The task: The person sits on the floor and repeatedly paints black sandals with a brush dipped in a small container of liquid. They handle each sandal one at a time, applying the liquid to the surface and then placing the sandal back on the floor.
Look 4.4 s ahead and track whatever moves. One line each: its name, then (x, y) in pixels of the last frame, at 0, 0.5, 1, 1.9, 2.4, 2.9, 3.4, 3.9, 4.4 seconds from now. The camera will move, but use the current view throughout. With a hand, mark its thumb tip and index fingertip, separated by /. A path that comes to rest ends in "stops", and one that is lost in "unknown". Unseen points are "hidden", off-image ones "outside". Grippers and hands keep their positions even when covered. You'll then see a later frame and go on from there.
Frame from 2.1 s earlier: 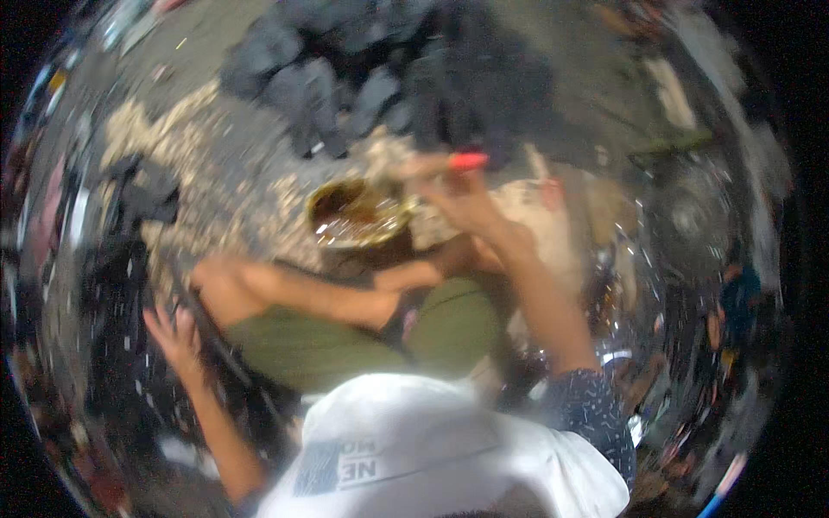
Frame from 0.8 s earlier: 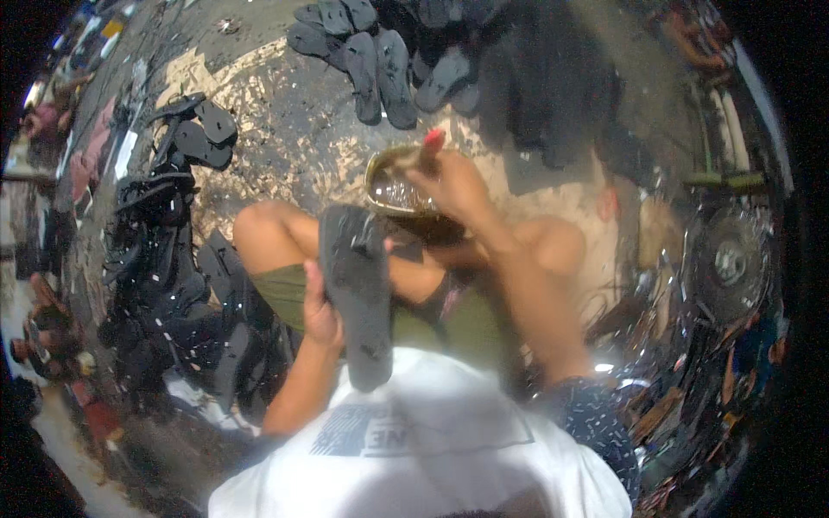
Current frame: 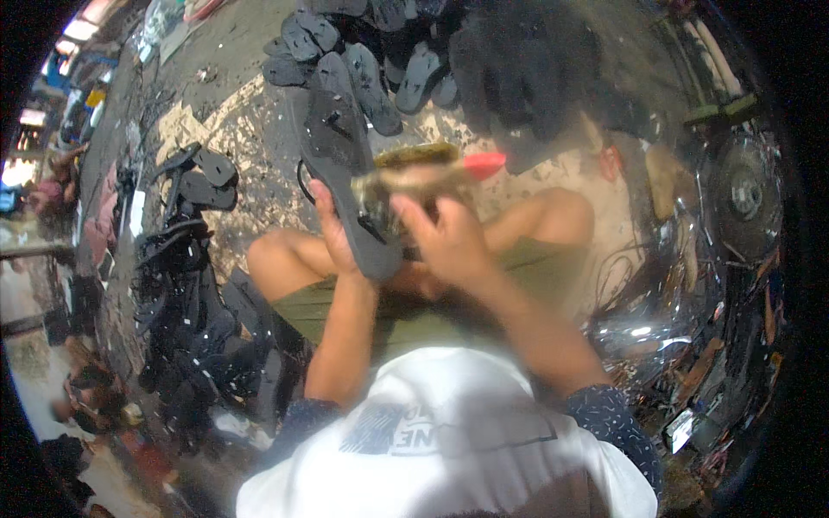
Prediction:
red-tipped paint brush: (425, 179) (376, 168) (662, 206) (579, 113) (589, 123) (441, 178) (543, 156) (417, 208) (533, 166)
black sandal: (343, 181) (372, 205) (501, 77) hidden hidden hidden hidden hidden hidden
black sandal: hidden hidden hidden hidden (209, 249) (215, 239) (295, 258) (378, 279) (383, 277)
left hand: (311, 192)/(355, 169) (330, 176)/(378, 157) (483, 70)/(506, 74) (374, 378)/(355, 352) (211, 244)/(201, 238) (199, 247)/(196, 240) (318, 271)/(278, 233) (313, 252)/(353, 222) (338, 291)/(395, 254)
right hand: (388, 192)/(396, 163) (391, 180)/(367, 175) (633, 198)/(638, 177) (565, 121)/(569, 148) (567, 124)/(565, 139) (444, 191)/(448, 173) (545, 163)/(549, 151) (387, 234)/(387, 211) (484, 189)/(475, 178)

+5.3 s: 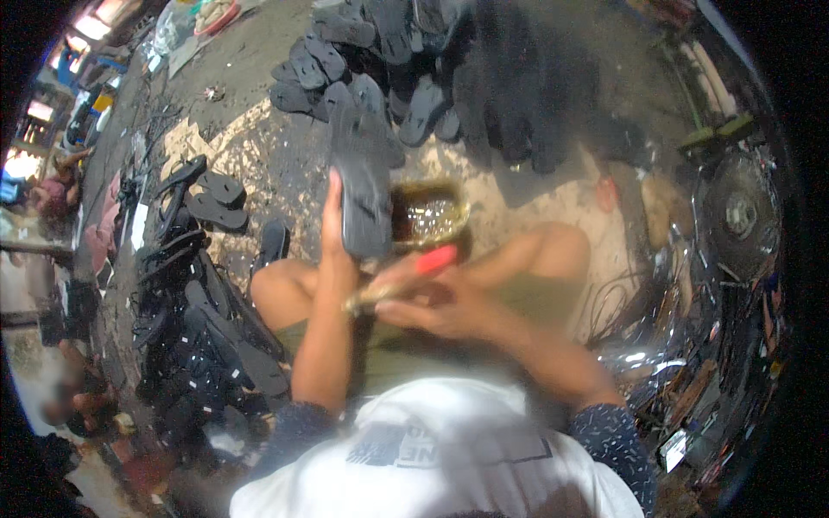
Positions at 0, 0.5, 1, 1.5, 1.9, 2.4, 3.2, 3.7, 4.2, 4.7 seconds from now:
red-tipped paint brush: (399, 281) (562, 183) (411, 200) (573, 160) (511, 163) (395, 220) (431, 186) (452, 166) (381, 249) (415, 195)
black sandal: (363, 175) (387, 103) stops
black sandal: (273, 242) (273, 248) (208, 263) (271, 265) (298, 309) (368, 316) (381, 253) (363, 290) (347, 285) (370, 337)
left hand: (324, 172)/(369, 164) (267, 275)/(250, 271) (169, 306)/(179, 290) (253, 278)/(249, 270) (323, 347)/(268, 301) (321, 283)/(384, 268) (314, 308)/(311, 297) (315, 277)/(368, 244) (297, 279)/(344, 239) (317, 339)/(372, 305)
right hand: (383, 311)/(377, 291) (534, 188)/(539, 174) (413, 206)/(416, 195) (555, 169)/(557, 147) (493, 175)/(493, 160) (407, 211)/(392, 218) (435, 174)/(420, 178) (438, 178)/(417, 167) (358, 262)/(353, 234) (412, 207)/(419, 194)

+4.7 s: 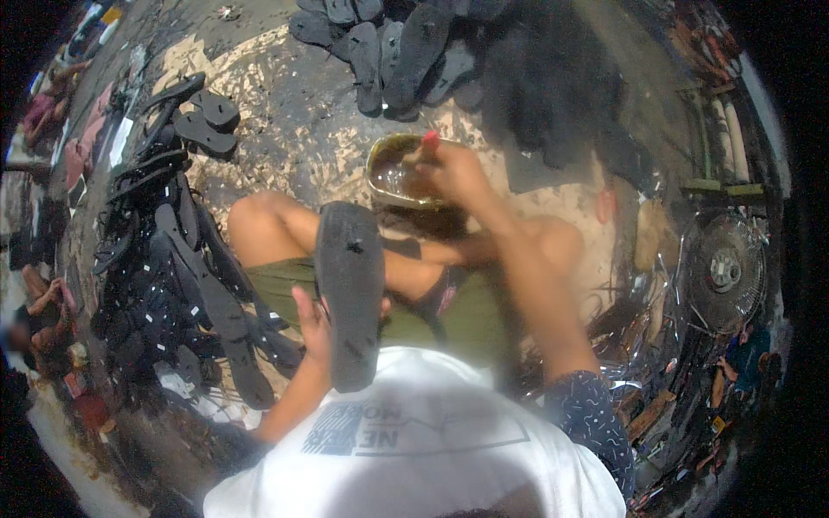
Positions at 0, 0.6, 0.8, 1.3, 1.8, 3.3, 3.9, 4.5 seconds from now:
red-tipped paint brush: (425, 153) (528, 154) (430, 163) (395, 115) (574, 206) (533, 167) (411, 145) (442, 143)
black sandal: (350, 293) (331, 176) (340, 163) (383, 203) (380, 78) hidden hidden hidden
black sandal: hidden hidden hidden hidden hidden (274, 224) (361, 247) (366, 275)
left hand: (293, 287)/(360, 258) (293, 178)/(340, 159) (303, 160)/(351, 136) (332, 155)/(372, 139) (358, 67)/(388, 61) (265, 245)/(234, 210) (293, 212)/(350, 187) (303, 246)/(369, 220)
right hand: (420, 164)/(429, 153) (489, 177)/(485, 171) (387, 193)/(399, 167) (383, 178)/(375, 154) (521, 210)/(528, 190) (529, 168)/(537, 158) (379, 172)/(389, 143) (425, 164)/(432, 149)

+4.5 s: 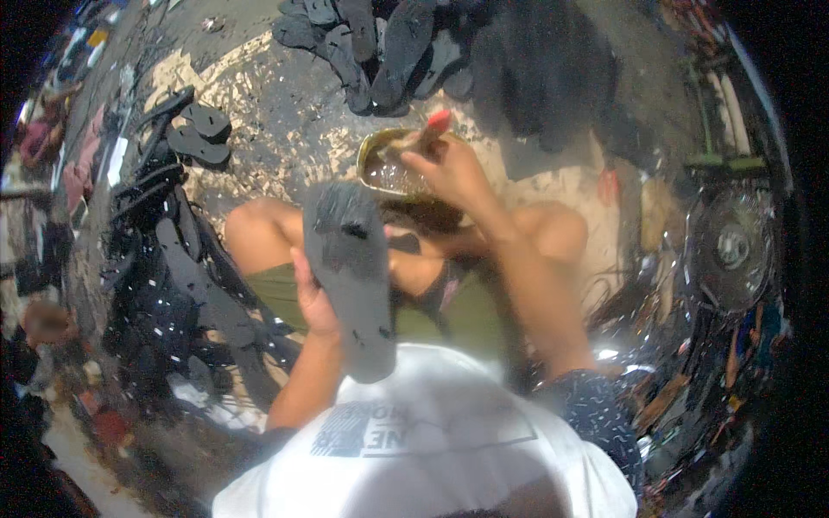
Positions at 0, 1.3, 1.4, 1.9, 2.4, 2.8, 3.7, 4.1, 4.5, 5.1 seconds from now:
red-tipped paint brush: (421, 139) (362, 179) (370, 208) (527, 142) (513, 128) (411, 140) (499, 124) (414, 136) (366, 189) (438, 113)
black sandal: (352, 278) (339, 161) (335, 148) hidden hidden hidden hidden hidden hidden hidden
black sandal: hidden hidden hidden hidden (185, 242) (192, 240) (242, 240) (281, 239) (325, 250) (329, 276)
left hand: (288, 256)/(351, 224) (310, 156)/(361, 146) (305, 136)/(359, 133) (281, 86)/(276, 85) (177, 271)/(180, 269) (184, 249)/(171, 243) (256, 256)/(239, 225) (245, 221)/(261, 190) (265, 228)/(301, 191) (299, 290)/(343, 266)
right hand: (405, 161)/(412, 145) (367, 199)/(354, 181) (369, 222)/(355, 205) (505, 151)/(506, 137) (484, 139)/(485, 126) (416, 153)/(423, 143) (487, 127)/(485, 119) (373, 148)/(376, 128) (334, 224)/(330, 195) (430, 151)/(430, 134)

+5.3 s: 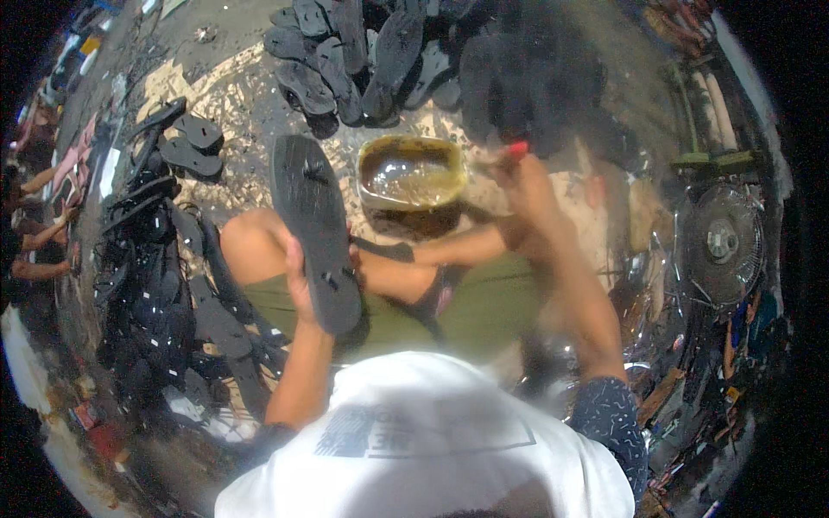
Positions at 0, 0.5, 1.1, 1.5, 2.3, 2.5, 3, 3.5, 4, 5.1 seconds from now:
red-tipped paint brush: (501, 158) (396, 209) (435, 193) (551, 163) (398, 155) (454, 113) (573, 112) (365, 145) (394, 154) (377, 134)
black sandal: (316, 233) (312, 168) (324, 132) (317, 107) (305, 67) stops
black sandal: hidden hidden hidden hidden (187, 276) (147, 284) (241, 223) (329, 252) (338, 292) (351, 197)
left hand: (283, 236)/(330, 218) (276, 177)/(324, 156) (285, 112)/(327, 106) (262, 92)/(266, 87) (178, 309)/(171, 301) (135, 300)/(130, 284) (268, 249)/(222, 210) (256, 235)/(301, 202) (279, 288)/(341, 261) (296, 172)/(333, 153)
right hand: (486, 160)/(491, 148) (365, 235)/(366, 209) (405, 226)/(402, 196) (523, 169)/(528, 160) (411, 166)/(412, 151) (437, 140)/(444, 128) (554, 106)/(544, 97) (329, 195)/(328, 166) (396, 166)/(396, 150) (388, 174)/(371, 154)

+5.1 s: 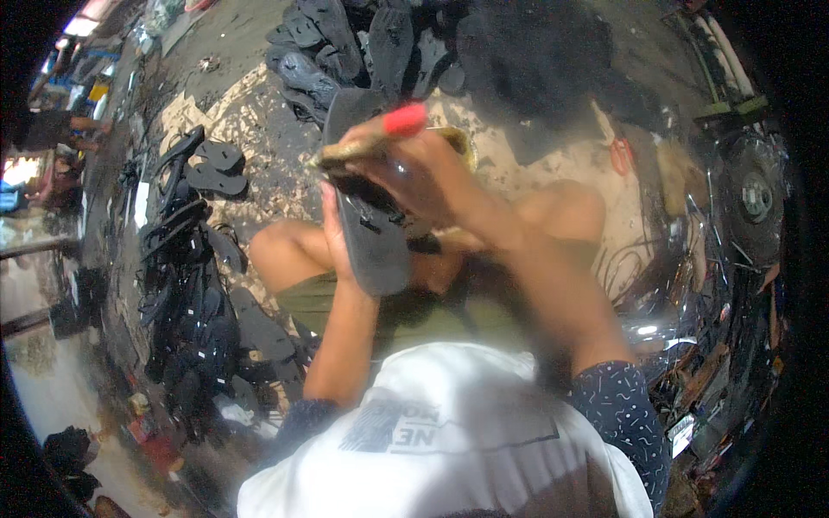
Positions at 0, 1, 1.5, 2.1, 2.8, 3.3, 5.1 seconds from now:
red-tipped paint brush: (368, 140) (556, 115) (454, 136) (551, 87) (373, 183) (441, 109) (575, 123)
black sandal: hidden (209, 287) (211, 287) (274, 255) (348, 260) (363, 284) hidden
left hand: (309, 186)/(342, 162) (227, 269)/(220, 274) (215, 333)/(201, 317) (297, 262)/(250, 234) (280, 242)/(326, 206) (327, 296)/(368, 269) (227, 212)/(205, 226)
right hand: (386, 177)/(366, 160) (539, 120)/(550, 138) (439, 153)/(450, 136) (524, 99)/(527, 94) (350, 216)/(346, 194) (433, 144)/(430, 130) (556, 124)/(560, 137)

